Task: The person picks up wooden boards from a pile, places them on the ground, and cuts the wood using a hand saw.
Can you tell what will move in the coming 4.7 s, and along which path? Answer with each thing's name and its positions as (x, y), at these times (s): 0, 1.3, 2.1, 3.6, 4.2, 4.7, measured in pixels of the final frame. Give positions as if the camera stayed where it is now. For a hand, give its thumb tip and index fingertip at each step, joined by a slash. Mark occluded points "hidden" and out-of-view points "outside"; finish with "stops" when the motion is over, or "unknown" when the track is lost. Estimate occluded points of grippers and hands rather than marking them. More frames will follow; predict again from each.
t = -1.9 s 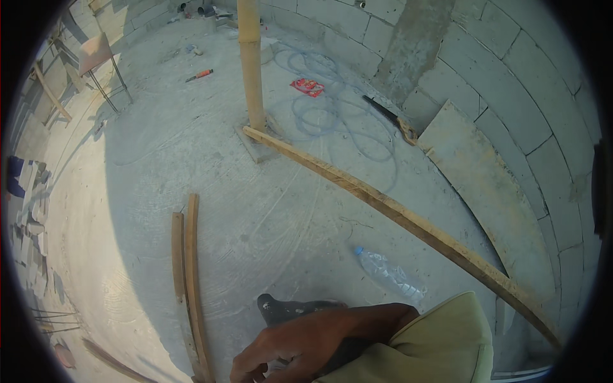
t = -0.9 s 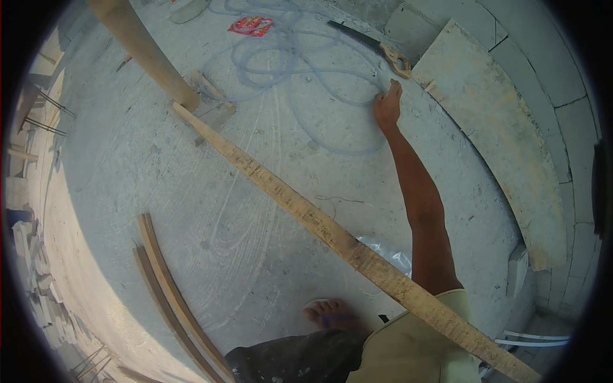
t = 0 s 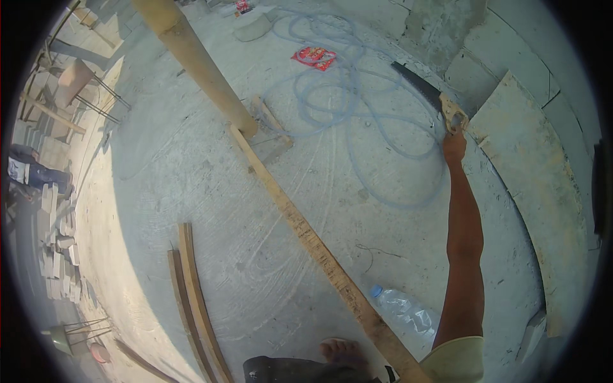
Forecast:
hand saw: (433, 98) (338, 253) (354, 232) (234, 365) (233, 378) outside
long light wooden board: (198, 306) (219, 336) (222, 348) (232, 361) (231, 369) outside
dark weathered wooden board: (185, 318) (210, 350) (221, 364) stops
left hand: outside (228, 382)/(213, 380) (226, 373)/(225, 370) (240, 370)/(230, 371) outside outside
right hand: (445, 128)/(450, 122) (360, 284)/(366, 279) (374, 256)/(381, 242) (271, 363)/(262, 349) (274, 372)/(261, 361) outside

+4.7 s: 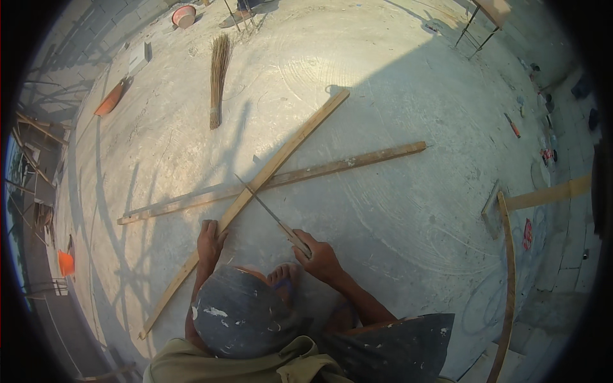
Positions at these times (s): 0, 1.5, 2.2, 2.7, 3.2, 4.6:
hand saw: (275, 216) (285, 205) (250, 186) (248, 184) (245, 181) (277, 208)
long light wooden board: (238, 205) (225, 211) (224, 209) (225, 208) (227, 207) (226, 215)
left hand: (227, 231)/(217, 221) (241, 172)/(239, 185) (236, 178)/(236, 185) (237, 178)/(238, 185) (238, 180)/(238, 186) (246, 194)/(235, 190)
right hand: (296, 249)/(297, 230) (296, 221)/(295, 203) (274, 210)/(273, 194) (271, 211)/(270, 194) (267, 208)/(264, 189) (296, 229)/(292, 210)

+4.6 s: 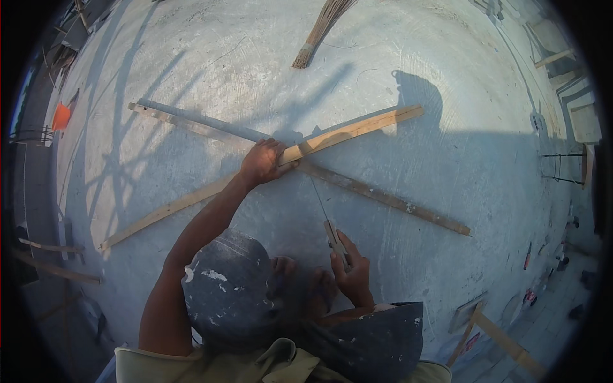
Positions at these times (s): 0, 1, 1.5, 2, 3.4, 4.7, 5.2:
hand saw: (324, 211) (325, 211) (322, 210) (321, 207) (301, 148) (315, 175) (314, 173)
right hand: (330, 245)/(337, 222) (330, 239)/(337, 220) (328, 236)/(335, 216) (326, 233)/(333, 213) (310, 187)/(318, 169) (326, 211)/(333, 191) (323, 209)/(330, 188)

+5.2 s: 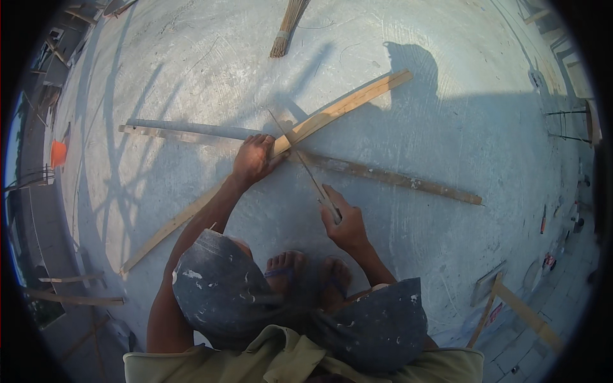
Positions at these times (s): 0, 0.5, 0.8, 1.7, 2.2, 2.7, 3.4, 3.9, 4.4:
hand saw: (306, 167) (310, 175) (298, 164) (284, 125) (287, 130) (290, 130) (309, 174) (362, 179) (382, 183)
long light wooden board: (257, 161) (262, 159) (267, 165) (282, 166) (279, 167) (283, 172) (219, 219) (212, 247) (212, 247)
left hand: (288, 151)/(277, 137) (285, 152)/(274, 139) (282, 154)/(272, 141) (289, 152)/(277, 140) (289, 154)/(278, 142) (287, 153)/(276, 141) (280, 152)/(268, 140) (299, 125)/(290, 106) (323, 115)/(318, 100)
right hand: (320, 201)/(324, 178) (323, 209)/(328, 182) (313, 205)/(319, 178) (294, 157)/(302, 134) (300, 169)/(307, 146) (300, 164)/(305, 142) (318, 204)/(322, 181) (359, 224)/(373, 204) (381, 237)/(390, 215)

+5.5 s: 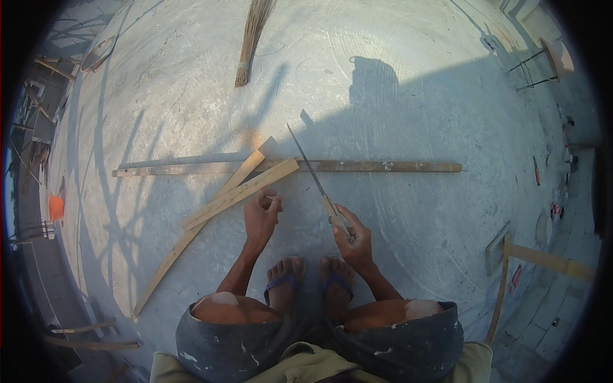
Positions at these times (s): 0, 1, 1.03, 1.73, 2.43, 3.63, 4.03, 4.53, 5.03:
hand saw: (319, 185) (316, 194) (317, 192) (306, 168) (312, 164) (363, 143) (294, 180) (273, 187) (273, 189)
long light wooden board: (194, 227) (194, 227) (194, 227) (174, 238) (139, 266) (175, 236) (194, 208) (196, 201) (201, 187)
short light wooden piece: (239, 193) (236, 198) (236, 197) (215, 194) (210, 204) (273, 136) (305, 125) stops
left hand: (284, 197)/(278, 193) (268, 186)/(262, 168) (270, 187)/(264, 168) (244, 177)/(233, 162) (202, 193)/(187, 179) (229, 190)/(219, 188) (249, 165)/(234, 164) (244, 163)/(230, 174) (240, 161)/(228, 182)
right hand: (336, 227)/(339, 203) (334, 218)/(333, 200) (335, 217)/(334, 199) (328, 193)/(324, 179) (334, 188)/(330, 176) (376, 182)/(374, 163) (325, 223)/(324, 200) (299, 216)/(295, 196) (294, 218)/(291, 197)

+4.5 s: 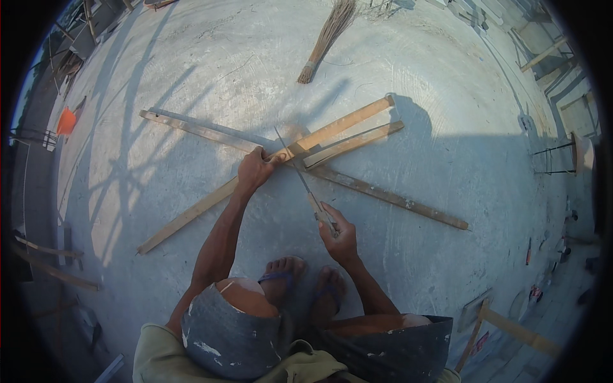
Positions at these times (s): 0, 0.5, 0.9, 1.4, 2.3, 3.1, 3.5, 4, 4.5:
hand saw: (306, 187) (307, 189) (292, 176) (293, 178) (277, 145) (304, 193) (283, 159) (294, 182) (298, 186)
long light wooden board: (259, 169) (263, 169) (263, 168) (262, 168) (265, 163) stops
left hand: (284, 154)/(264, 160) (279, 150)/(259, 166) (278, 152)/(259, 167) (277, 153)/(258, 166) (277, 152)/(260, 163) (264, 148)/(258, 160) (264, 150)/(260, 161) (276, 163)/(260, 161) (275, 164)/(262, 160)
right hand: (321, 221)/(324, 202) (317, 222)/(320, 201) (305, 212)/(309, 193) (305, 217)/(310, 195) (288, 176)/(294, 157) (310, 224)/(314, 203) (293, 193)/(299, 173) (301, 215)/(308, 195) (306, 217)/(309, 196)

